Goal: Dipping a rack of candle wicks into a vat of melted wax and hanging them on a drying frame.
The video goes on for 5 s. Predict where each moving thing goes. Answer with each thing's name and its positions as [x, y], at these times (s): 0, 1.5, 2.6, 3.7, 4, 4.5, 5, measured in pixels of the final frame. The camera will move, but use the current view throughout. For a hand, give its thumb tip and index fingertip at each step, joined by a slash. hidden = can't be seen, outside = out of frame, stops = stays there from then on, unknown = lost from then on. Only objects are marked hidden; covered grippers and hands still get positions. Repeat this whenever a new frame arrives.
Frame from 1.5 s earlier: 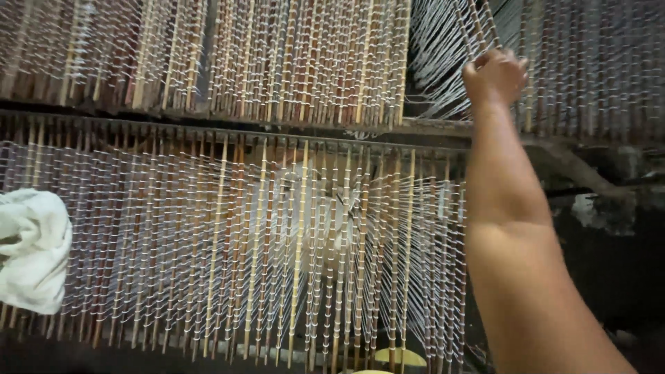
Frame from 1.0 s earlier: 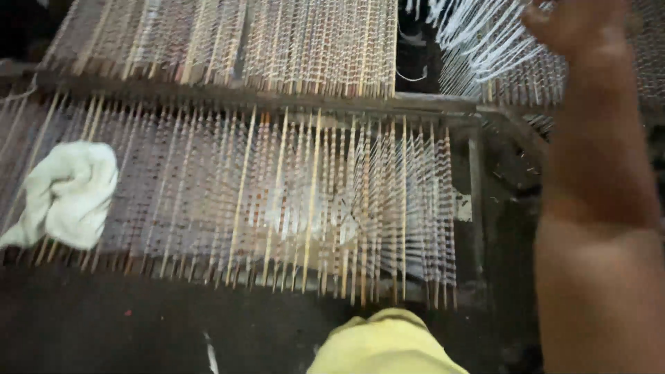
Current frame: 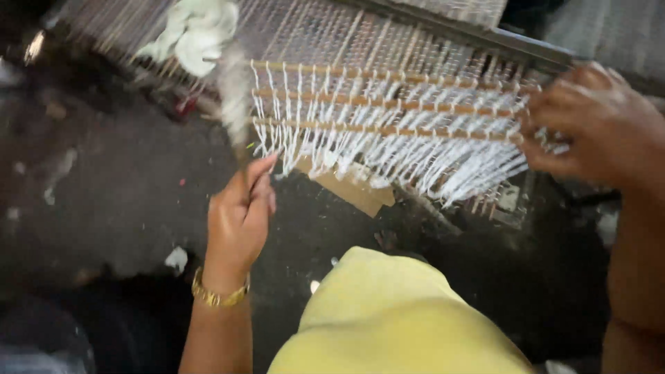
bunch of three wooden rods with white wicks: [395, 116] [319, 153] [291, 172] [285, 205] [267, 239] [232, 292] outside
wax-coated wooden stick: [241, 156] [308, 179] [170, 281] [296, 200] [314, 202] [303, 247] [257, 321]
left hand: [262, 183]/[272, 157] [291, 230]/[283, 183] [196, 301]/[163, 281] [296, 250]/[274, 214] [313, 251]/[286, 216] [301, 296]/[277, 259] [252, 350]/[217, 324]
right hand: [522, 144]/[526, 134] [443, 118]/[441, 105] [406, 133]/[407, 120] [387, 144]/[380, 131] [360, 161]/[355, 153] [306, 210]/[304, 202] [233, 297]/[227, 289]

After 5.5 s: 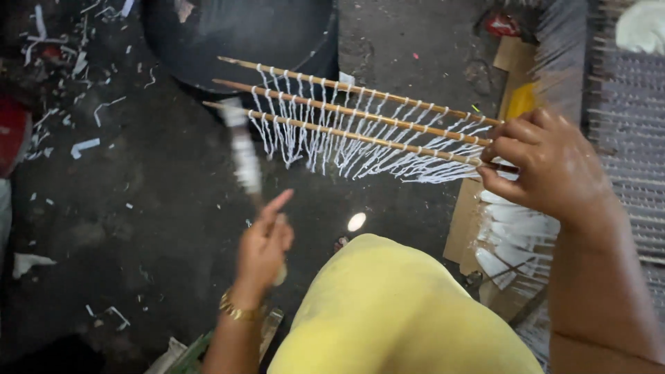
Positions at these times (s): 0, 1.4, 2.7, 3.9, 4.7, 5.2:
bunch of three wooden rods with white wicks: [359, 123] outside [208, 2] outside outside outside
wax-coated wooden stick: [257, 199] [263, 254] [276, 289] [288, 270] [294, 272] [291, 266]
left hand: [282, 218]/[288, 193] [269, 263]/[270, 255] [291, 288]/[288, 282] [296, 283]/[295, 275] [305, 286]/[303, 277] [293, 276]/[297, 270]
right hand: [484, 167]/[491, 159] outside [275, 13]/[279, 14] outside outside [279, 1]/outside

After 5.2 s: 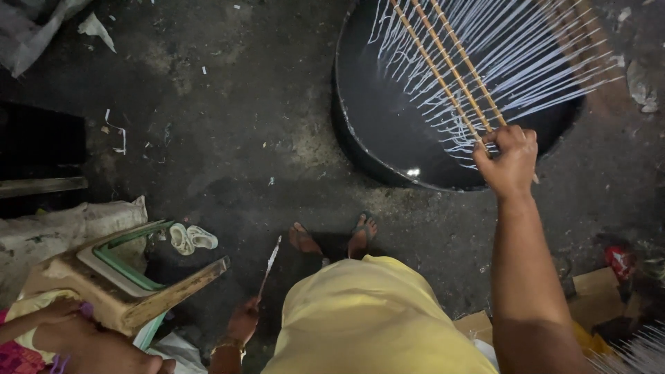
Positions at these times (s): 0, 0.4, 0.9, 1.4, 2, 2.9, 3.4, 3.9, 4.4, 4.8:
wax-coated wooden stick: [261, 291] [261, 288] [262, 291] [263, 291] [263, 293] [263, 293] [263, 293] [264, 290] [251, 272] [283, 188]
left hand: [254, 303]/[262, 297] [257, 304]/[262, 296] [253, 303]/[261, 302] [255, 304]/[264, 299] [257, 308]/[265, 299] [255, 309]/[263, 303] [256, 307]/[264, 303] [258, 305]/[265, 300] [249, 294]/[252, 281] [270, 205]/[280, 195]
right hand: [481, 145]/[485, 142] [477, 146]/[479, 141] [470, 143]/[475, 137] [472, 143]/[475, 139] [470, 140]/[472, 136] [468, 143]/[471, 139] [467, 142]/[470, 139] [465, 142]/[468, 140] [463, 142]/[465, 137] [484, 136]/[491, 132]

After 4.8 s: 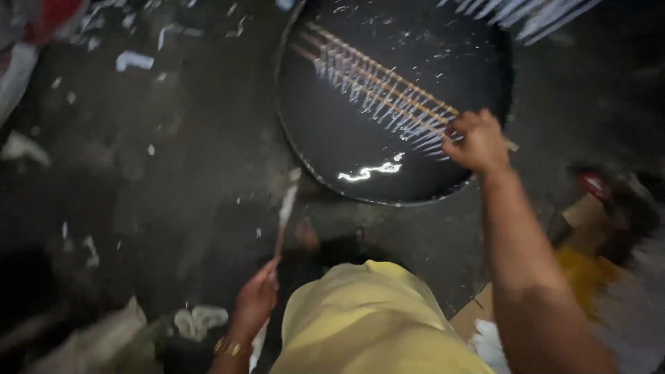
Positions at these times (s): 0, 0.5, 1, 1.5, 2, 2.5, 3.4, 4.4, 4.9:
bunch of three wooden rods with white wicks: [382, 91] [431, 17] [432, 32] [463, 12] [522, 2] outside [531, 13] [540, 3] outside
wax-coated wooden stick: [277, 252] [355, 179] [379, 187] [403, 166] [374, 177] [346, 158] [319, 161] [372, 106] [329, 161]
left hand: [272, 276]/[277, 261] [336, 196]/[345, 180] [364, 207]/[370, 187] [385, 182]/[396, 166] [355, 191]/[362, 190] [332, 179]/[339, 156] [303, 181]/[312, 164] [354, 129]/[360, 106] [317, 171]/[321, 174]
right hand: [446, 141]/[450, 135] [532, 103]/[534, 91] [513, 113]/[512, 104] [544, 113]/[552, 103] [612, 99]/[626, 88] [593, 99]/[604, 86] [623, 108]/[643, 96] [651, 125]/outside [641, 117]/outside

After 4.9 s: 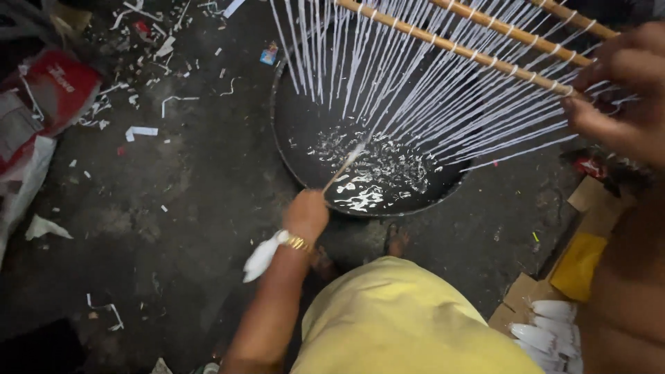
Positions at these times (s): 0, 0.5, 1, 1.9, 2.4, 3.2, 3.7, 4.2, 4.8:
bunch of three wooden rods with white wicks: [457, 33] [407, 74] [403, 79] [413, 74] [415, 60] [441, 46] [429, 42] [424, 49] [428, 45]
wax-coated wooden stick: [325, 189] [299, 160] [308, 152] [309, 166] [312, 159] [335, 181] [354, 215] [389, 185] [306, 212]
left hand: [316, 200]/[320, 202] [284, 188]/[285, 163] [296, 173]/[294, 152] [297, 188]/[297, 166] [300, 188]/[300, 165] [327, 194]/[330, 188] [338, 231]/[346, 219] [378, 199]/[381, 184] [297, 230]/[303, 227]
right hand: [567, 107]/[582, 85] [509, 129]/[514, 123] [506, 133]/[510, 129] [514, 132]/[518, 125] [517, 129]/[524, 113] [549, 114]/[563, 94] [533, 93]/[549, 87] [525, 90]/[532, 84] [536, 90]/[539, 80]

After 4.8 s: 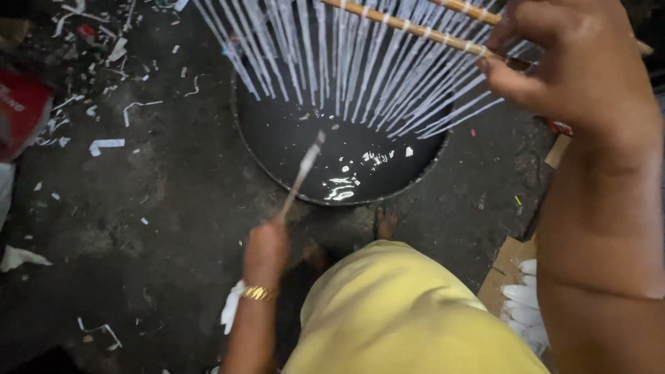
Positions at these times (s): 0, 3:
wax-coated wooden stick: [284, 211] [238, 211]
left hand: [277, 230]/[283, 226] [237, 230]/[238, 222]

